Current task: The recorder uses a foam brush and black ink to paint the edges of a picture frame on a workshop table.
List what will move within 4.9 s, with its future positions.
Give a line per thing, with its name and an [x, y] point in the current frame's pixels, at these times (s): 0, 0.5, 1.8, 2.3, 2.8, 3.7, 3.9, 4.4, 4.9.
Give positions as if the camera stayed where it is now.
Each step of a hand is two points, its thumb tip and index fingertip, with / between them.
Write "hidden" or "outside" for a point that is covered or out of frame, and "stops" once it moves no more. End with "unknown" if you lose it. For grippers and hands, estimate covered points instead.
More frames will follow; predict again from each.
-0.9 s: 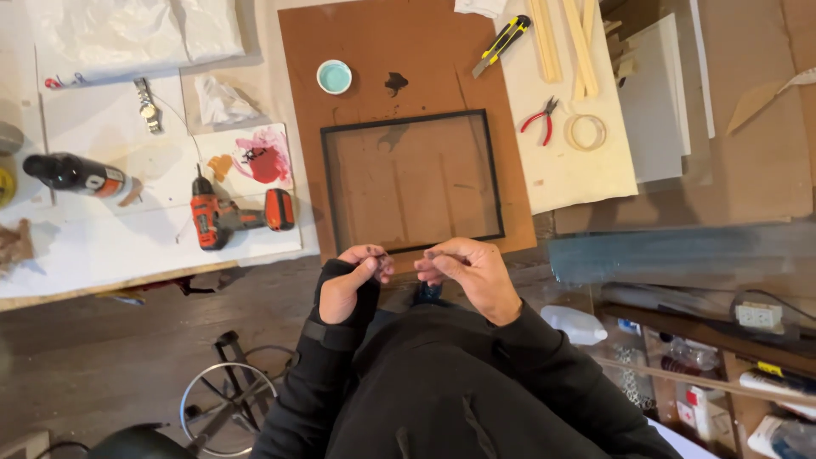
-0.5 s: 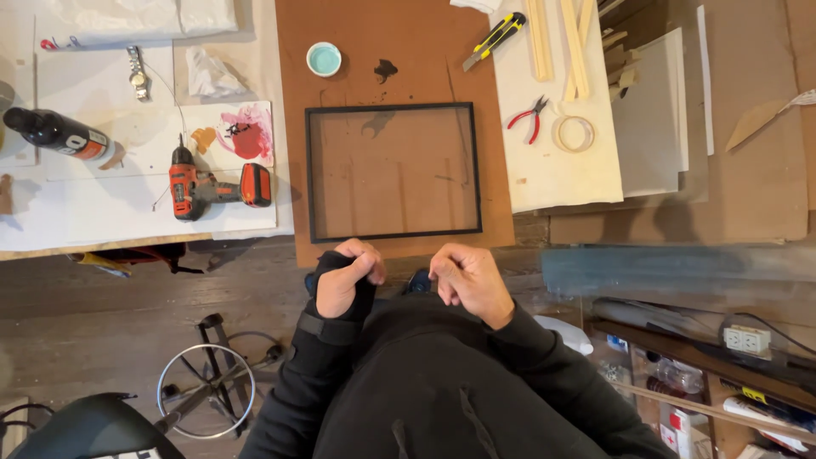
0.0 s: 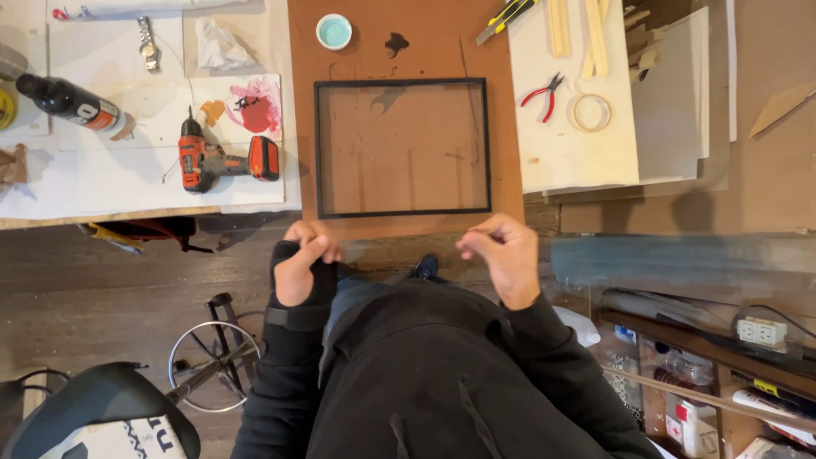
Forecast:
yellow and black utility knife: [506, 18] [506, 18] [506, 18] [487, 28] [520, 64] stops
crumpled white paper towel: outside outside outside outside outside outside outside [498, 32] [445, 126]
left hand: [318, 237]/[309, 254] [295, 251]/[287, 258] [272, 239]/[274, 241] [306, 284]/[310, 289] [326, 271]/[329, 275] [339, 314]/[338, 317] [352, 286]/[351, 287] [477, 37]/[452, 3] [430, 113]/[434, 81]
right hand: [475, 235]/[472, 236] [506, 226]/[493, 236] [500, 78]/[491, 52] [496, 33]/[495, 17] [512, 21]/[530, 7] outside outside outside [507, 78]/[508, 61]

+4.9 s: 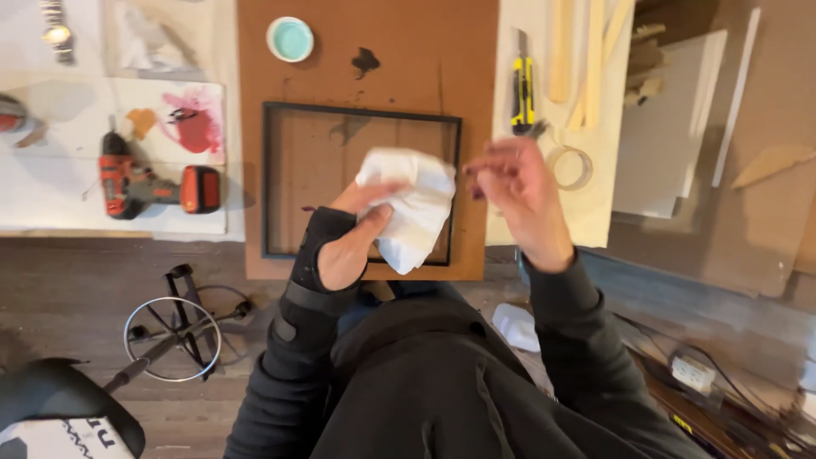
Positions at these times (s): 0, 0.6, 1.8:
crumpled white paper towel: [409, 204] [328, 252] [325, 264]
left hand: [383, 215]/[392, 176] [292, 343]/[281, 286] [288, 349]/[278, 294]
right hand: [481, 180]/[488, 154] [331, 315]/[338, 275] [326, 325]/[328, 282]

